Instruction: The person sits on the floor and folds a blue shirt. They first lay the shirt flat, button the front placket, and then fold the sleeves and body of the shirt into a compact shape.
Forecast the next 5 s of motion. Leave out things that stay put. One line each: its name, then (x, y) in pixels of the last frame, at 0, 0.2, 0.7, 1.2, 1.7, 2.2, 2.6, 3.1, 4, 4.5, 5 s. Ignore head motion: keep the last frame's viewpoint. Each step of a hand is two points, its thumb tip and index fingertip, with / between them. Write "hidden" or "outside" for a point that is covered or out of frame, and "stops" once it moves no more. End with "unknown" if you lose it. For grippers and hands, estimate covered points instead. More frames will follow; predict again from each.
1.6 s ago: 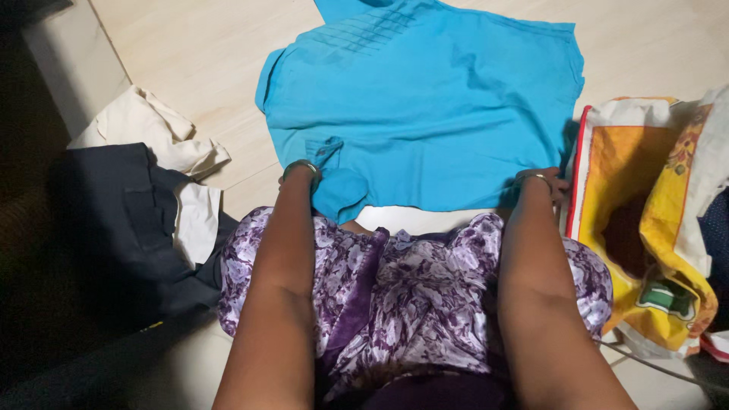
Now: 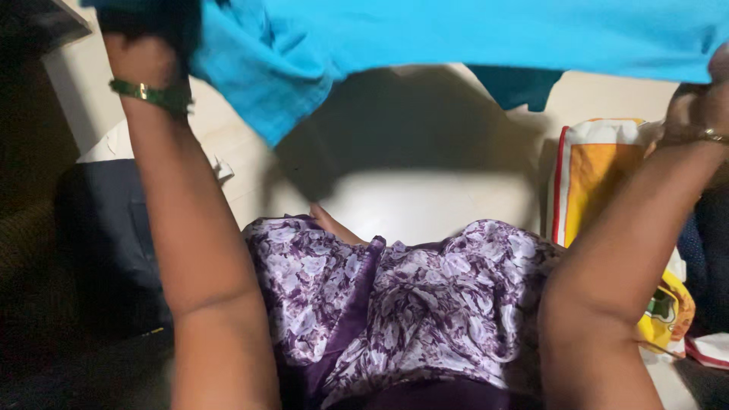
blue long-sleeved shirt: (421, 28) (407, 94) (405, 126) (402, 129) (402, 133) (402, 134) (402, 133) (403, 123) (405, 130) (403, 128) (398, 132)
left hand: (172, 14)/outside (249, 141)/(244, 121) (283, 193)/(273, 177) (332, 211)/(341, 194) (335, 213)/(337, 198) (337, 215)/(336, 201) (335, 213)/(336, 200) (364, 196)/(370, 170) (325, 172)/(324, 170) (331, 180)/(325, 182) (325, 186)/(313, 181)
right hand: (705, 72)/outside (590, 148)/(594, 123) (522, 188)/(529, 185) (421, 180)/(428, 157) (497, 164)/(524, 160) (424, 170)/(431, 148) (492, 155)/(511, 148) (391, 204)/(393, 164) (574, 166)/(618, 137) (559, 182)/(568, 172) (545, 169)/(560, 169)

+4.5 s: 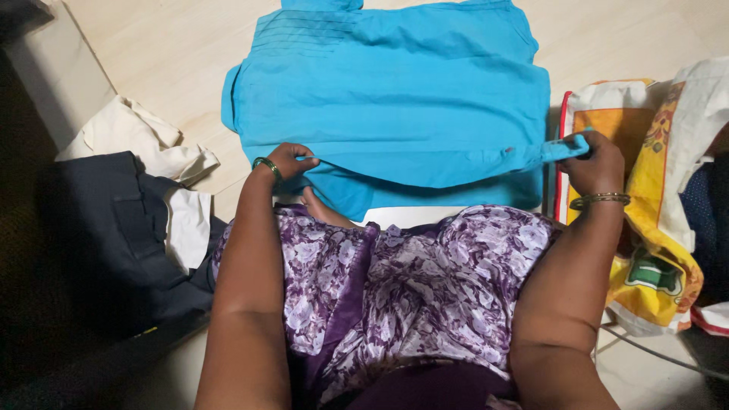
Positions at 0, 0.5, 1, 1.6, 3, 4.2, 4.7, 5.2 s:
left hand: (317, 164)/(311, 166) (312, 170)/(299, 165) (294, 155)/(289, 153) (362, 198)/(355, 184) (356, 225)/(350, 219) (280, 142)/(277, 146) (315, 168)/(282, 149) (297, 156)/(268, 134)
right hand: (557, 156)/(566, 144) (541, 141)/(557, 140) (556, 134)/(571, 134) (611, 103)/(615, 104) (593, 117)/(598, 119) (563, 135)/(575, 132) (550, 142)/(564, 135) (492, 157)/(496, 151)

